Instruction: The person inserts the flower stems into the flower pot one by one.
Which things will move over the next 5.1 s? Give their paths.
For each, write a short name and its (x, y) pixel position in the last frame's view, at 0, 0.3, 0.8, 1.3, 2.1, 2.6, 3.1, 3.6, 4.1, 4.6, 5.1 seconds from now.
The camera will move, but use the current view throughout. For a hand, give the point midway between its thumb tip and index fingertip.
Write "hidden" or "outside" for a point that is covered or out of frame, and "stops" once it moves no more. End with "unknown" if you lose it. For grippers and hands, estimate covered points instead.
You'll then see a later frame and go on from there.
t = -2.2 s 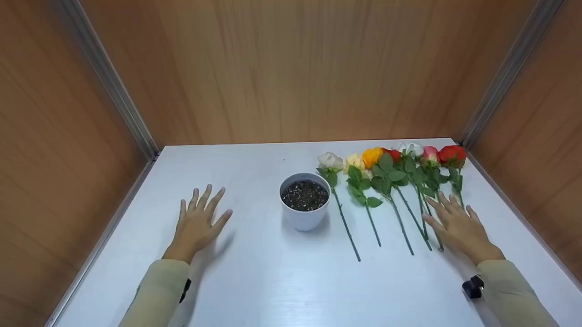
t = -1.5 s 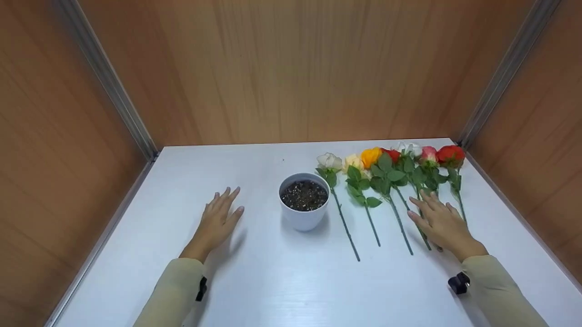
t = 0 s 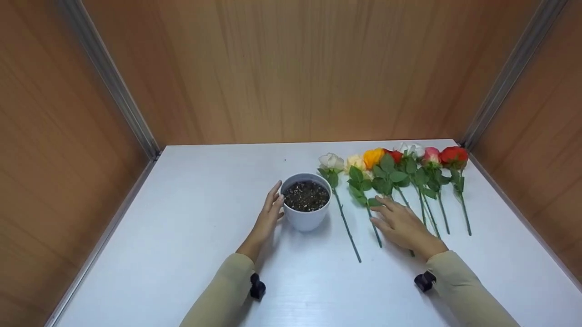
white rose with pink center: (336, 194) (336, 194) (336, 194) (337, 195) (334, 185) (337, 154) (334, 123) (331, 106) (312, 113) (307, 118) (303, 123)
left hand: (277, 189) (277, 188) (278, 188) (278, 188) (279, 184) (282, 183) (281, 181) stops
right hand: (366, 214) (358, 218) (346, 221) (338, 221) (336, 213) (337, 187) (326, 164) (313, 151) (297, 151) (293, 157) (293, 161)

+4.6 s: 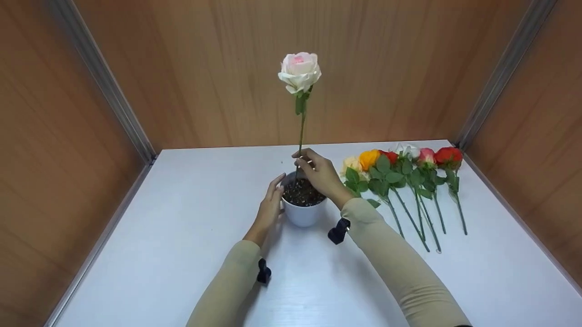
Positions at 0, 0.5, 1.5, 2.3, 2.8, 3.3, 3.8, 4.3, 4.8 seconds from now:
white rose with pink center: (303, 120) (299, 125) (293, 133) stops
right hand: (290, 160) (289, 163) (287, 173) (287, 175) (286, 177) (284, 174) (287, 167) (301, 173) (327, 184)

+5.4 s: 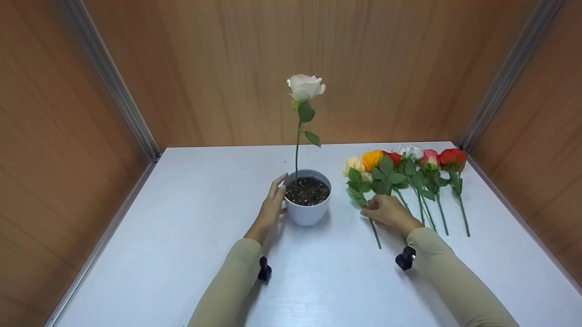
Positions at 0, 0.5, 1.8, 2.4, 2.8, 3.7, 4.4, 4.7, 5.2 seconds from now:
pale yellow rose: (364, 198) (363, 199) (345, 169) (332, 143) (329, 133) (319, 131) (312, 136) (307, 138) (305, 141)
right hand: (360, 211) (363, 218) (343, 190) (326, 166) (319, 157) (306, 156) (301, 165) (299, 168) (298, 169)

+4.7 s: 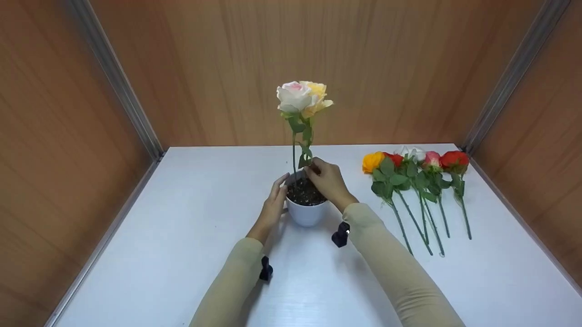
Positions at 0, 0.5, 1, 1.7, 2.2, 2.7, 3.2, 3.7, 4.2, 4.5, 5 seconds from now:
right hand: (300, 169) (299, 170) (299, 172) (300, 173) (300, 172) (301, 170) (310, 169) (325, 172) (348, 180) (361, 187) (382, 197)

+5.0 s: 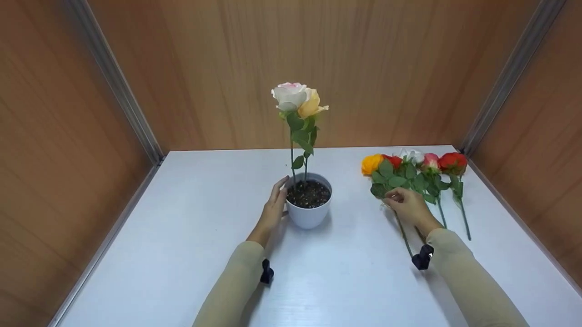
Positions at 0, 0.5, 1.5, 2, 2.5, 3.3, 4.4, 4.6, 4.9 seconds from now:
orange rose: (388, 200) (388, 202) (383, 203) (370, 196) (355, 183) (337, 153) (336, 131) stops
right hand: (381, 199) (390, 211) (384, 217) (372, 210) (357, 200) (334, 172) (325, 152) stops

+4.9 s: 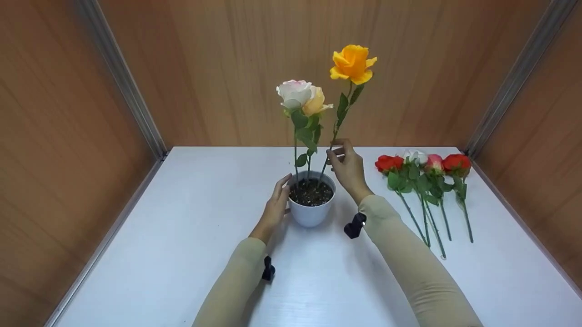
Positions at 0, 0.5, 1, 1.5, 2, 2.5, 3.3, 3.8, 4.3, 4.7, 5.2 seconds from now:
orange rose: (339, 124) (329, 126) (324, 130) (323, 135) stops
right hand: (325, 148) (317, 152) (314, 162) (312, 168) (311, 172) (307, 171) (311, 173) (309, 173) (309, 173) (310, 171) (317, 175)

